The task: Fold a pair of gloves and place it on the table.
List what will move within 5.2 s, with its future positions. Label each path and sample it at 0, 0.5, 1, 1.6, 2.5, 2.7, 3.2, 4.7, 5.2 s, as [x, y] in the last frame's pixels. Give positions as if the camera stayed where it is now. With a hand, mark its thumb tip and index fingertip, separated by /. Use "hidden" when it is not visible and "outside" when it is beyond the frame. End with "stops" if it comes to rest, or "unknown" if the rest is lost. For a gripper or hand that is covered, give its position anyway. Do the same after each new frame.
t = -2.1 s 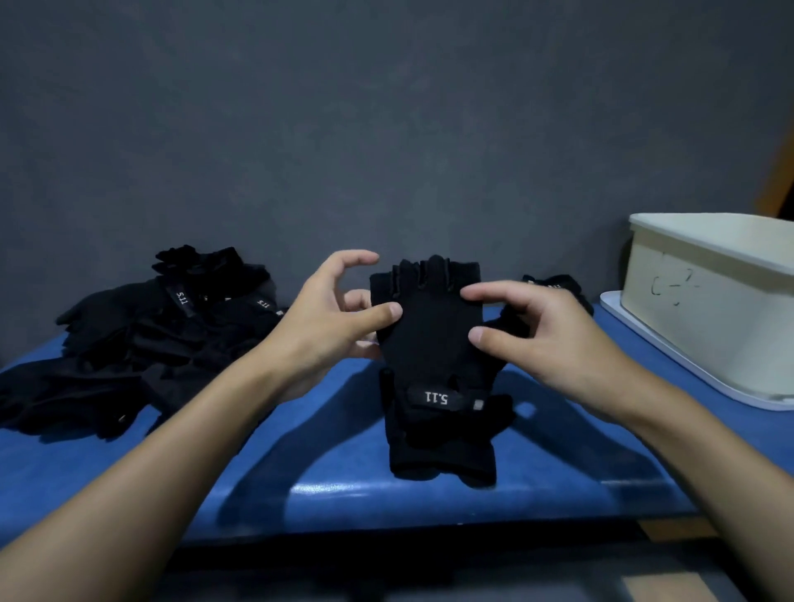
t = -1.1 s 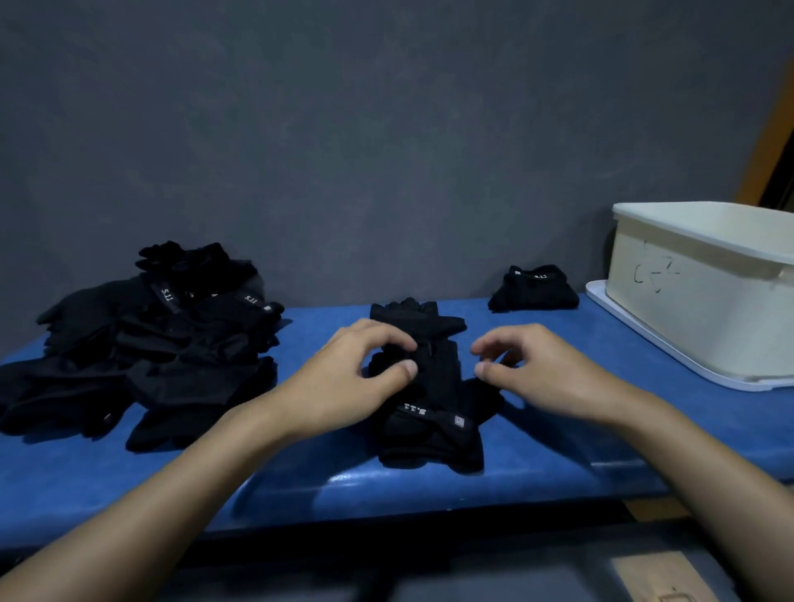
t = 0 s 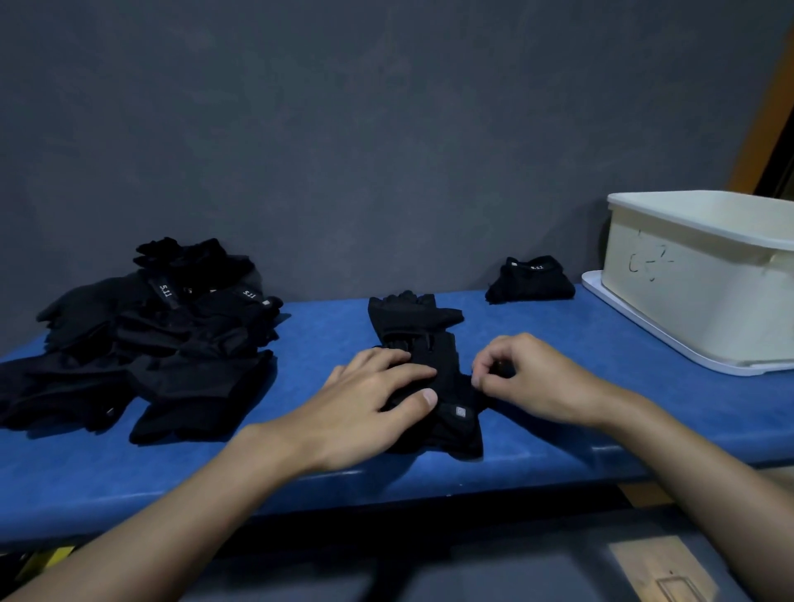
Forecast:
black fingerless glove: [437, 385] [431, 380] [426, 390] [424, 390] [425, 385] [425, 383] [428, 377] [479, 363] [531, 322]
black fingerless glove: [442, 444] [442, 444] [442, 444] [442, 444] [439, 445] [428, 435] [424, 407] hidden hidden
left hand: [431, 391]/[437, 363] [413, 358]/[430, 357] [409, 393]/[409, 360] [405, 399]/[402, 357] [409, 436]/[419, 397] [404, 462]/[422, 377] [390, 373]/[405, 368] [467, 373]/[459, 336] [541, 323]/[522, 294]
right hand: [474, 378]/[475, 389] [465, 350]/[461, 348] [444, 404]/[435, 359] [436, 409]/[429, 353] [468, 463]/[446, 410] [463, 427]/[444, 405] [457, 389]/[450, 351] [503, 384]/[493, 323] [559, 344]/[556, 312]

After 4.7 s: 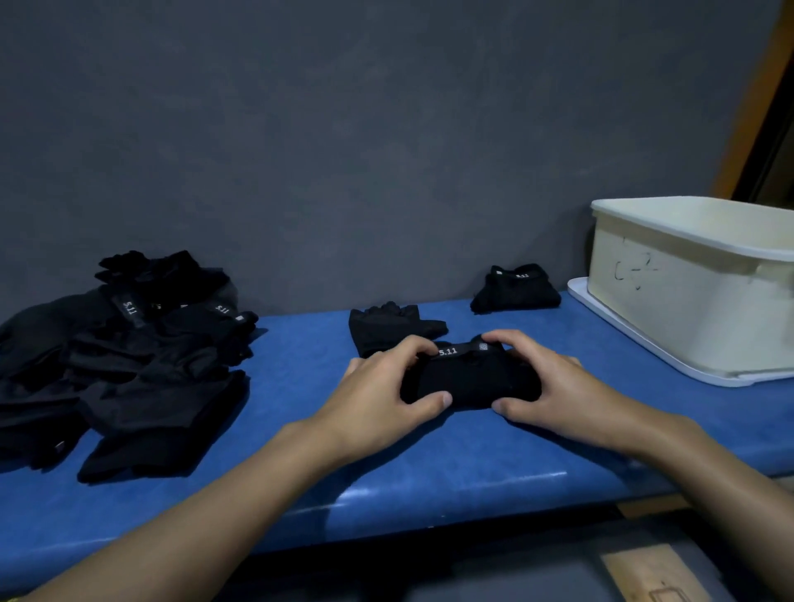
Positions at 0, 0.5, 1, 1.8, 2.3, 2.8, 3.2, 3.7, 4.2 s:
black fingerless glove: [465, 375] [521, 329] [530, 315] [530, 309] [545, 310] stops
black fingerless glove: [390, 328] [390, 328] [390, 328] [390, 328] [410, 327] [370, 337] stops
black fingerless glove: [161, 420] [161, 420] [161, 420] [161, 420] [161, 420] [161, 420] [161, 420] [179, 417] [185, 394]
left hand: [450, 392]/[442, 352] [526, 335]/[508, 304] [530, 320]/[521, 287] [515, 306]/[505, 271] [401, 326]/[398, 324] [357, 349]/[355, 351] [228, 330]/[233, 325] [155, 362]/[162, 348] [133, 342]/[148, 335]
right hand: [488, 402]/[477, 337] [546, 357]/[542, 323] [553, 334]/[556, 305] [544, 336]/[548, 301] [437, 347]/[432, 312] [388, 358]/[380, 334] [302, 356]/[291, 345] [186, 375]/[181, 348] [211, 325]/[202, 320]

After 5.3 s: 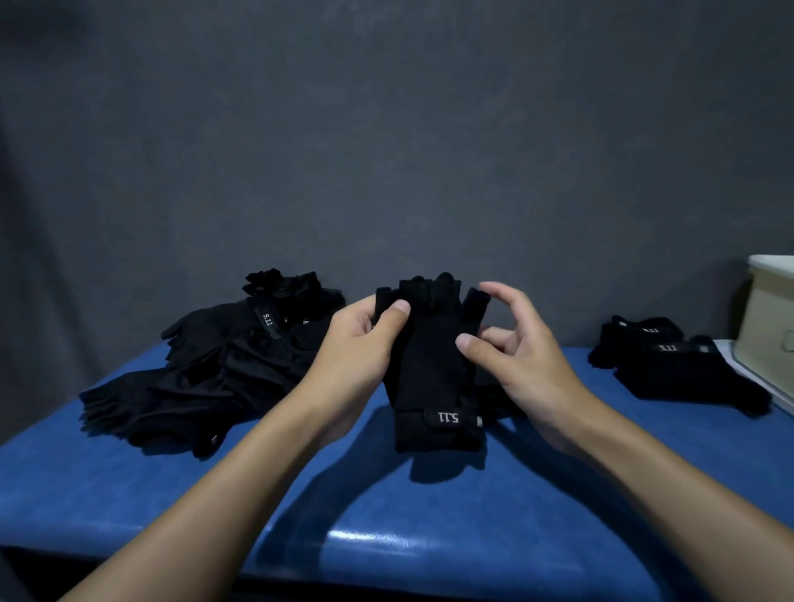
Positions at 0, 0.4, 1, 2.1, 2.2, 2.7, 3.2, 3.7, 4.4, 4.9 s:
black fingerless glove: [433, 362] [480, 381] [493, 354] [490, 364] [490, 364] [494, 363] [492, 364] [495, 360] stops
left hand: [405, 301]/[434, 313] [439, 348]/[422, 330] [458, 347]/[455, 310] [465, 363]/[457, 354] [464, 361]/[454, 348] [472, 359]/[459, 337] [470, 359]/[457, 335] [469, 356]/[454, 335] [499, 394]/[503, 374] [459, 359]/[468, 354]
right hand: [458, 339]/[473, 283] [496, 351]/[512, 353] [510, 345]/[508, 320] [515, 373]/[506, 363] [515, 370]/[506, 359] [503, 372]/[503, 373] [506, 373]/[503, 376] [525, 354]/[511, 341] [534, 355]/[528, 349] [511, 354]/[500, 352]

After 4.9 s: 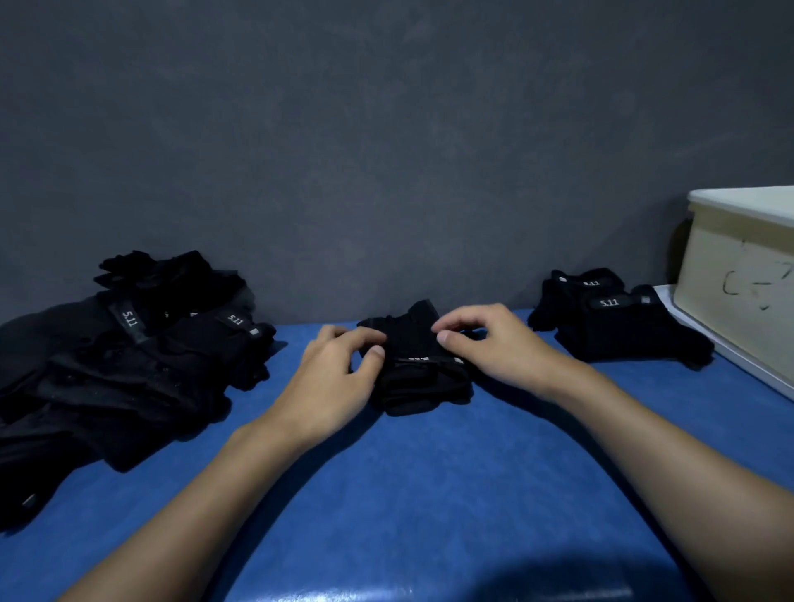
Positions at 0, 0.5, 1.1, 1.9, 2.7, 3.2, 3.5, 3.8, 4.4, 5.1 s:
black fingerless glove: [414, 341] [414, 341] [415, 342] [412, 347] [412, 347] [413, 347] [406, 351] [409, 360] [418, 359] [418, 361]
left hand: [377, 343]/[389, 334] [387, 346]/[383, 334] [393, 345]/[390, 327] [406, 403]/[410, 342] [395, 363]/[397, 335] [396, 356]/[404, 332] [404, 414]/[416, 360] [411, 419]/[419, 352] [396, 349]/[398, 336] [399, 374]/[386, 355]
right hand: [434, 331]/[423, 329] [432, 340]/[428, 335] [436, 343]/[425, 344] [465, 391]/[439, 359] [442, 352]/[430, 335] [450, 383]/[441, 353] [452, 400]/[433, 367] [455, 362]/[446, 370] [449, 343]/[443, 342] [434, 353]/[450, 312]

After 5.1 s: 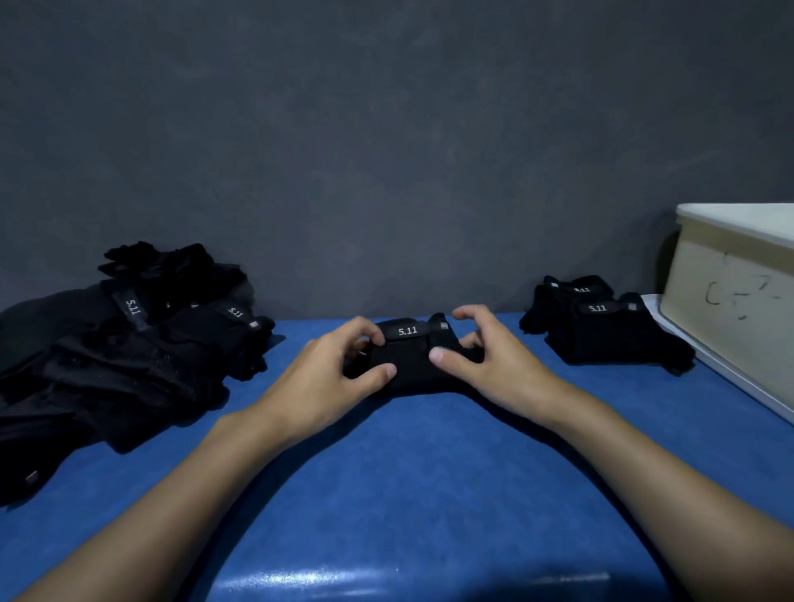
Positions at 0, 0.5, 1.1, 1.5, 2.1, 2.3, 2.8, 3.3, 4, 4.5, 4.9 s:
black fingerless glove: [412, 355] [520, 398] [609, 383] [595, 374] [592, 369] [592, 367] [593, 364] [661, 374] stops
black fingerless glove: hidden hidden hidden hidden hidden hidden hidden [228, 331] [211, 332] [234, 313] [299, 321]
left hand: [393, 369]/[382, 350] [540, 446]/[517, 390] [675, 420]/[643, 378] [659, 403]/[624, 362] [647, 396]/[613, 353] [647, 396]/[613, 355] [605, 373]/[573, 330] [258, 331]/[249, 314] [181, 355]/[180, 330] [179, 329]/[181, 295] [274, 314]/[268, 270]
right hand: [428, 349]/[445, 312] [589, 443]/[581, 348] [715, 434]/[717, 365] [689, 409]/[690, 350] [684, 401]/[683, 346] [682, 405]/[685, 345] [629, 374]/[636, 321] [331, 351]/[335, 327] [236, 324]/[244, 308] [278, 283]/[273, 279] [347, 278]/[344, 274]

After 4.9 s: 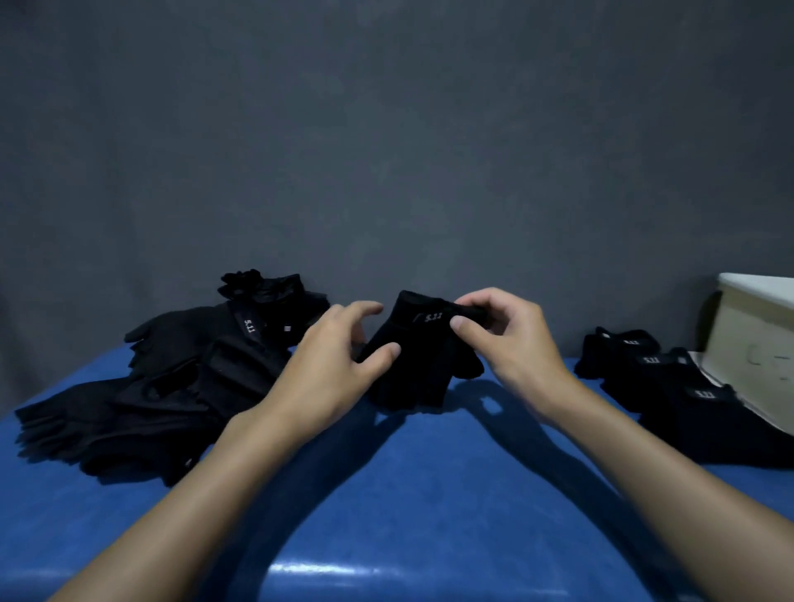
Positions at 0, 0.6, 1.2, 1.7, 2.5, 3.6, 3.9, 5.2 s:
black fingerless glove: [422, 351] [493, 418] [485, 422] [491, 444] stops
black fingerless glove: hidden [357, 359] [357, 359] [375, 361] [430, 336] [481, 369] [481, 364] [493, 398]
left hand: [397, 343]/[387, 306] [434, 382]/[452, 392] [469, 403]/[457, 390] [366, 353]/[361, 333] [421, 354]/[419, 308] [443, 336]/[432, 329] [447, 349]/[448, 328] [492, 425]/[496, 393]
right hand: [455, 318]/[453, 314] [520, 372]/[513, 374] [498, 406]/[489, 390] [396, 370]/[397, 353] [462, 313]/[461, 322] [503, 346]/[524, 341] [498, 364]/[498, 338] [523, 405]/[530, 408]

